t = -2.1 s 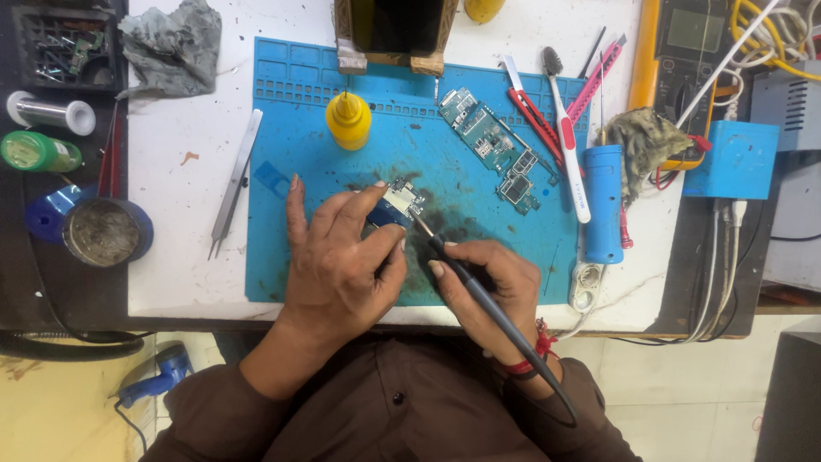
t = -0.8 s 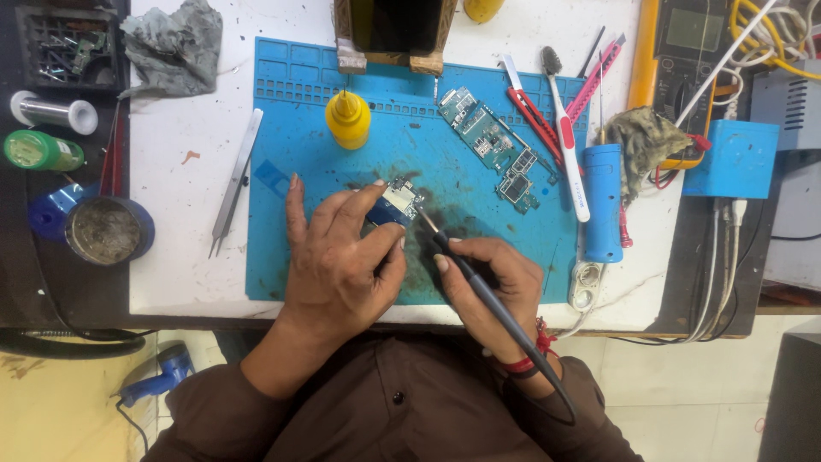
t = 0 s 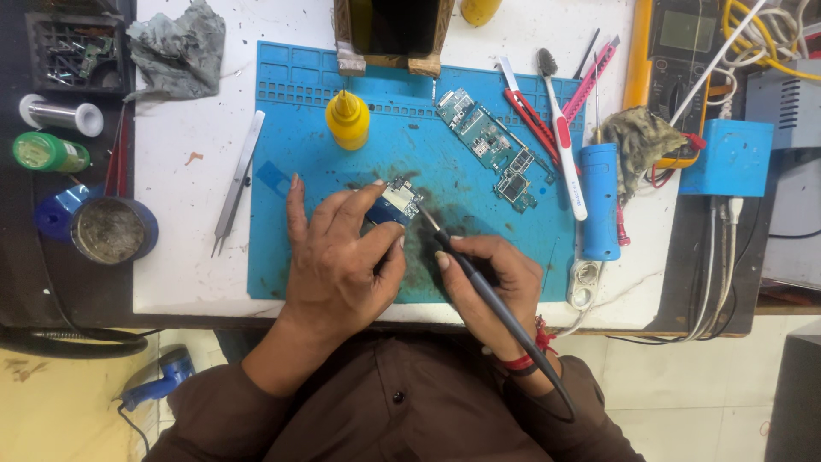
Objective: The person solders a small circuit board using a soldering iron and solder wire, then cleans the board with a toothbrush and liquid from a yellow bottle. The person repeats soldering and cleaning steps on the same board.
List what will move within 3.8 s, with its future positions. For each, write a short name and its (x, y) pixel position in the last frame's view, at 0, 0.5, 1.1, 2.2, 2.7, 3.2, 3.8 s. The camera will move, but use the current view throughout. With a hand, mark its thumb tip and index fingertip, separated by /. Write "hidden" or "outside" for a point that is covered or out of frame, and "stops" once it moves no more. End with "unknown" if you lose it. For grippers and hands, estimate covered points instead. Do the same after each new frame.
black soldering iron: (484, 287) (484, 285) (483, 286) (485, 286) (485, 285) (492, 291) (504, 292)
left hand: (399, 246)/(396, 235) (399, 245)/(396, 233) (400, 245)/(396, 234) (400, 245)/(398, 234) (400, 245)/(397, 235) (400, 245)/(396, 233) (397, 237)/(402, 184)
right hand: (444, 256)/(455, 242) (446, 254)/(455, 241) (446, 255)/(455, 244) (447, 254)/(457, 241) (446, 255)/(456, 239) (453, 260)/(463, 246) (468, 256)/(479, 247)

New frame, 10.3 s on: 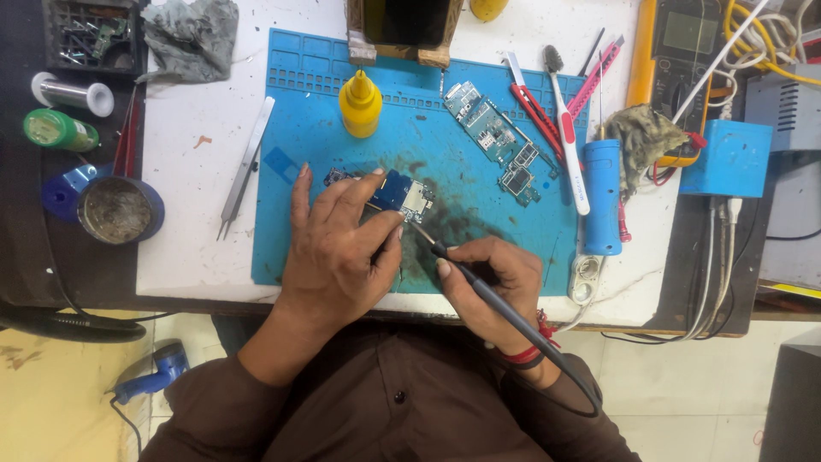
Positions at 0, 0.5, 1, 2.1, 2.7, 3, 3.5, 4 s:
black soldering iron: (488, 295) (501, 293) (459, 308) outside hidden hidden hidden hidden
small blue circuit board: (390, 193) (388, 200) (397, 218) stops
white and red toothbrush: (567, 128) (567, 128) (567, 128) (567, 128) (567, 128) (588, 115) (607, 97) (544, 196)
yellow squeeze bottle: (361, 107) (361, 107) (361, 107) (361, 107) (361, 107) (361, 107) (361, 107) (378, 97)
left hand: (397, 235)/(395, 218) (380, 230)/(375, 187) (406, 307)/(396, 282) outside (119, 103)/(107, 60) (112, 300)/(19, 264) (386, 256)/(345, 219) (410, 118)/(375, 57)
right hand: (444, 260)/(452, 251) (459, 258)/(472, 252) (432, 287)/(446, 260) (456, 277)/(464, 267) (503, 255)/(513, 240) (588, 149)/(608, 135) (600, 130)/(611, 128) (553, 229)/(554, 208)

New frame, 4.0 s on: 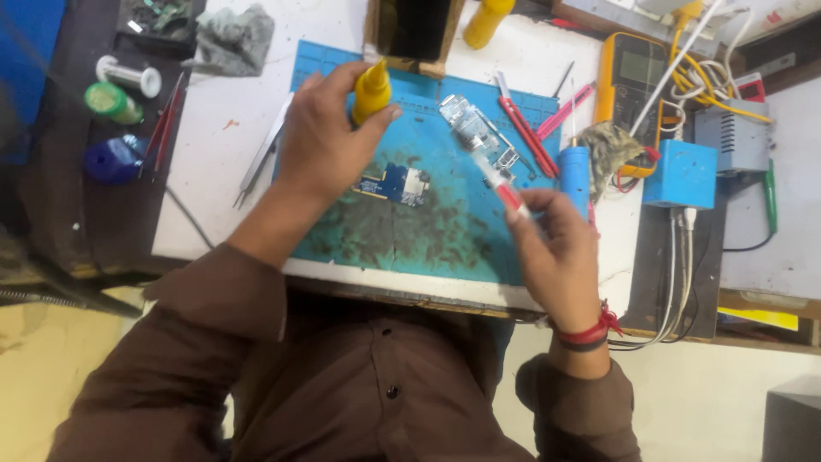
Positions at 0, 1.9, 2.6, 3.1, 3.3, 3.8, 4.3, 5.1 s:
white and red toothbrush: (508, 196) (475, 226) (468, 225) (422, 211) (469, 220) (396, 216) stops
left hand: (396, 116)/(371, 67) (311, 37)/(269, 10) (355, 198)/(363, 167) (349, 197)/(361, 158) (346, 197)/(357, 150) (325, 195)/(324, 132) (311, 190)/(306, 131) (312, 192)/(296, 134)
right hand: (512, 209)/(513, 195) (484, 243)/(481, 225) (462, 231)/(448, 216) (451, 228)/(437, 214) (468, 231)/(456, 217) (424, 240)/(410, 216) (407, 240)/(397, 220) (395, 222)/(385, 206)

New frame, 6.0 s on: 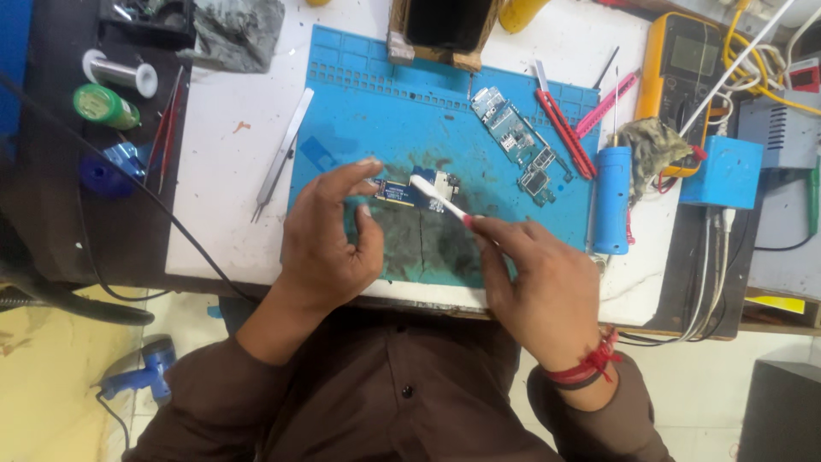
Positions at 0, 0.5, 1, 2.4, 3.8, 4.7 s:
small blue circuit board: (410, 190) (414, 188) (418, 185) (419, 176) (416, 178) (423, 181)
white and red toothbrush: (468, 221) (466, 220) (470, 210) (487, 228) (468, 205) (486, 215)
left hand: (360, 209)/(368, 164) (381, 207)/(401, 160) (386, 209)/(409, 173) (387, 210)/(409, 178) (387, 213)/(407, 181) (433, 201)/(433, 146)
right hand: (476, 255)/(466, 233) (471, 242)/(461, 211) (479, 247)/(466, 211) (495, 261)/(487, 234) (475, 232)/(468, 210) (502, 242)/(497, 217)

